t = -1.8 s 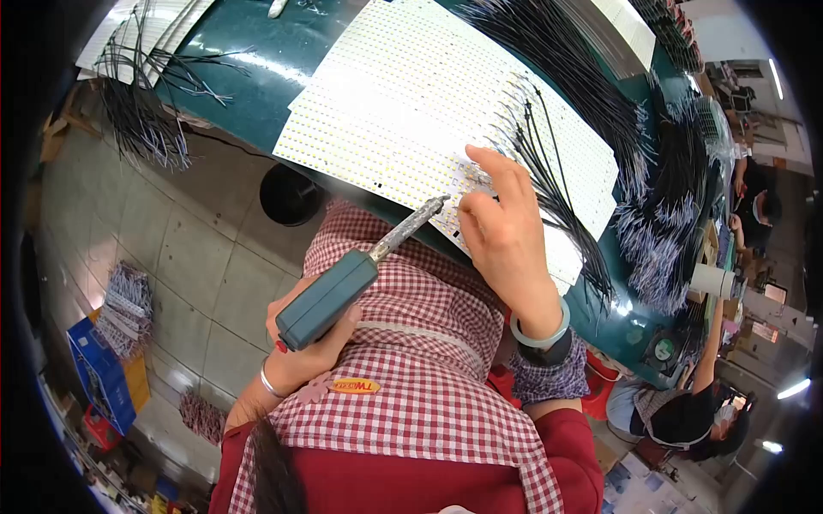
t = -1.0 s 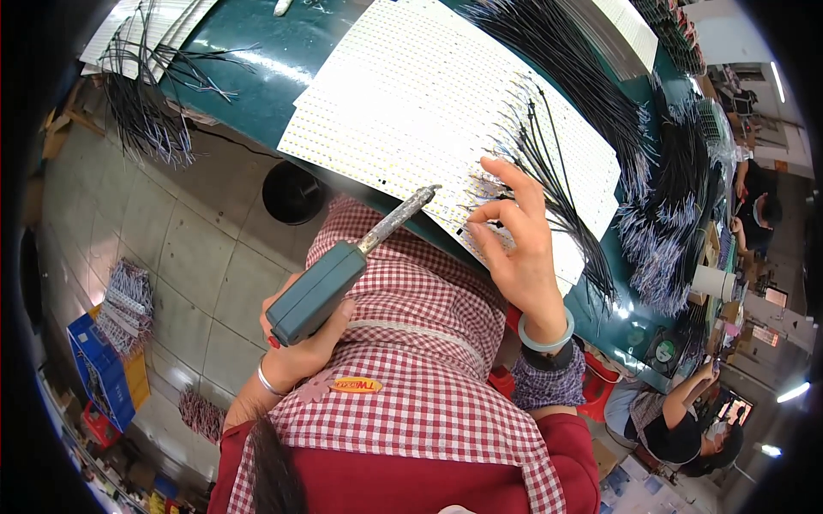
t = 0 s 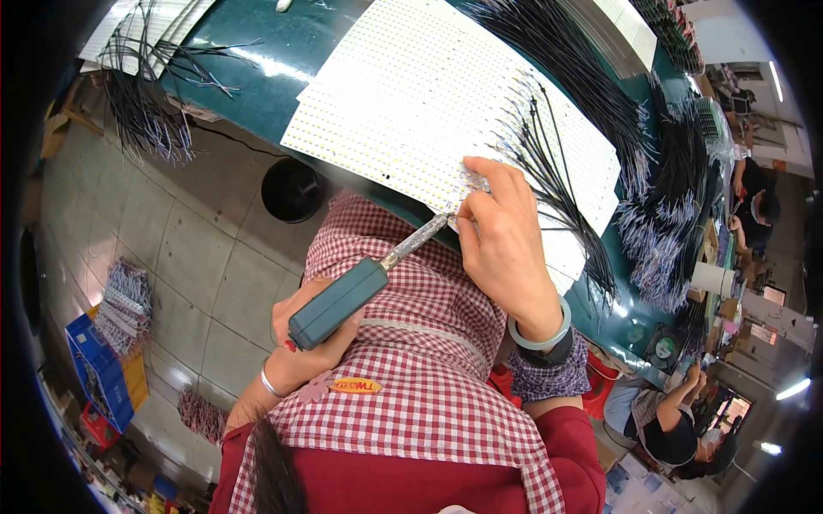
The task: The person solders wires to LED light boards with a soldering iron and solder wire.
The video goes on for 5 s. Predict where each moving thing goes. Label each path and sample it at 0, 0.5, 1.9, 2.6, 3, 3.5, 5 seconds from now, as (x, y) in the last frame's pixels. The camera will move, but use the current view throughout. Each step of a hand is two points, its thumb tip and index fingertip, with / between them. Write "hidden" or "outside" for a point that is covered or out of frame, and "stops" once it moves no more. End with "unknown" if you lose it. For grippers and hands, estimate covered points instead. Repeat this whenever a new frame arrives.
green soldering gun: (356, 288) (321, 289) (96, 205) (109, 355) (138, 291) (237, 109) (235, 113)
white LED board with many black wires: (451, 130) (451, 130) (402, 130) (151, 63) (145, 18) stops
left hand: (354, 311)/(350, 293) (343, 314)/(336, 294) (164, 227)/(135, 188) (112, 323)/(104, 335) (165, 269)/(147, 267) (281, 141)/(269, 101) (282, 137)/(256, 103)
right hand: (468, 217)/(471, 213) (470, 216)/(470, 208) (574, 191)/(586, 140) outside outside (521, 10)/(524, 3) (600, 123)/(610, 99)

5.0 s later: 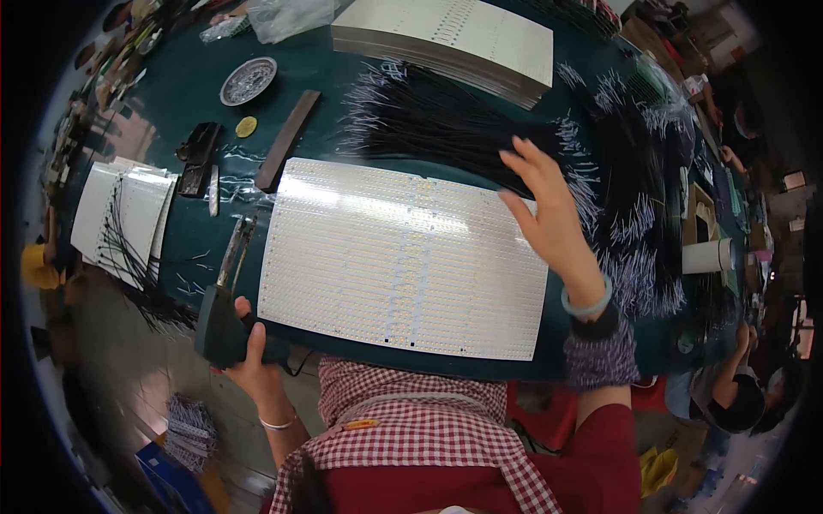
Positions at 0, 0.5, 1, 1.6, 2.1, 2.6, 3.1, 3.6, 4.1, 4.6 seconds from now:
green soldering gun: (221, 319) (238, 330) (237, 295) (244, 319) (315, 386) (336, 408) stops
left hand: (258, 327)/(232, 304) (274, 339)/(245, 312) (281, 315)/(258, 283) (285, 341)/(267, 310) (341, 414)/(328, 390) (354, 427)/(344, 411) stops
right hand: (505, 195)/(508, 160) (443, 131)/(454, 113) (391, 144)/(389, 134) (596, 64)/(590, 65) (424, 332)/(425, 327) (417, 332)/(419, 330) stops

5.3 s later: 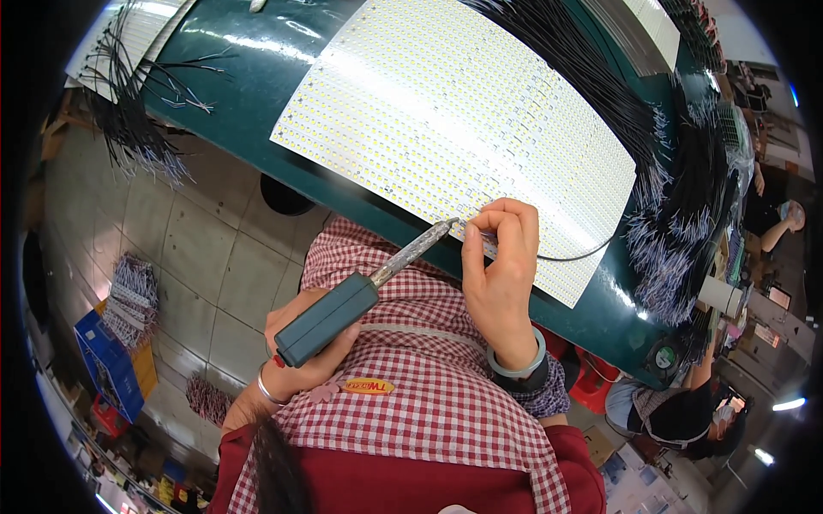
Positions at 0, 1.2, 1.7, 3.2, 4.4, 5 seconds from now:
green soldering gun: (342, 306) (338, 315) (302, 276) (317, 293) (347, 297) (333, 295)
left hand: (356, 327)/(347, 302) (353, 327)/(344, 302) (333, 306)/(324, 268) (338, 319)/(331, 297) (358, 313)/(352, 296) (352, 316)/(343, 289)

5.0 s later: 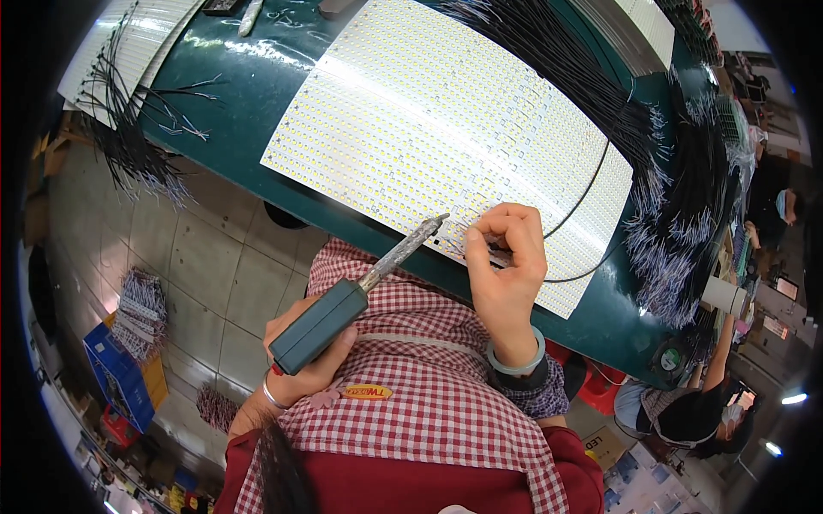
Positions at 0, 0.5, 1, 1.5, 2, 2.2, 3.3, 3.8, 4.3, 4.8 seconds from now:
green soldering gun: (333, 312) (341, 313) (345, 315) (308, 296) (292, 264) (286, 262) (340, 298) stops
left hand: (352, 332)/(343, 307) (355, 330)/(347, 308) (358, 329)/(352, 305) (332, 313)/(324, 290) (321, 280)/(310, 260) (317, 279)/(305, 258) (357, 320)/(347, 291) (361, 315)/(354, 291) (359, 315)/(351, 295) (358, 316)/(350, 288)
right hand: (468, 237)/(477, 236) (469, 234)/(474, 233) (466, 235)/(475, 236) (468, 238)/(476, 238) (483, 19)/(485, 15) (485, 20)/(488, 15) (481, 225)/(488, 223) (483, 220)/(487, 218) stops

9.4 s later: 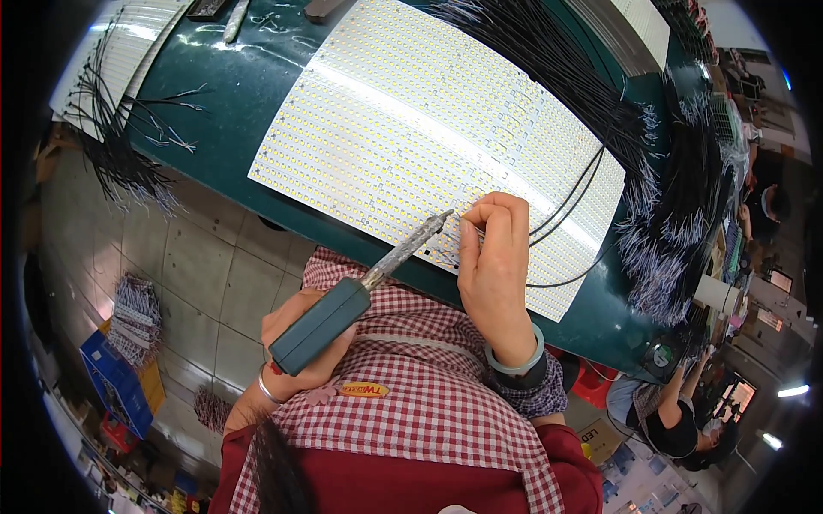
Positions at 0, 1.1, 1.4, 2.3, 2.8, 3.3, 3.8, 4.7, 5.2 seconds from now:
green soldering gun: (336, 311) (265, 247) (269, 246) (333, 287) (345, 292) (341, 297) (335, 289) (346, 292) (350, 292)
left hand: (351, 324)/(341, 304) (305, 268)/(289, 230) (311, 271)/(297, 233) (353, 314)/(345, 289) (360, 312)/(351, 289) (358, 313)/(349, 289) (353, 310)/(343, 283) (357, 312)/(348, 284) (359, 311)/(353, 283)
right hand: (463, 224)/(473, 216) (482, 19)/(484, 9) (482, 6)/outside (480, 221)/(487, 219) (480, 218)/(486, 218) unknown

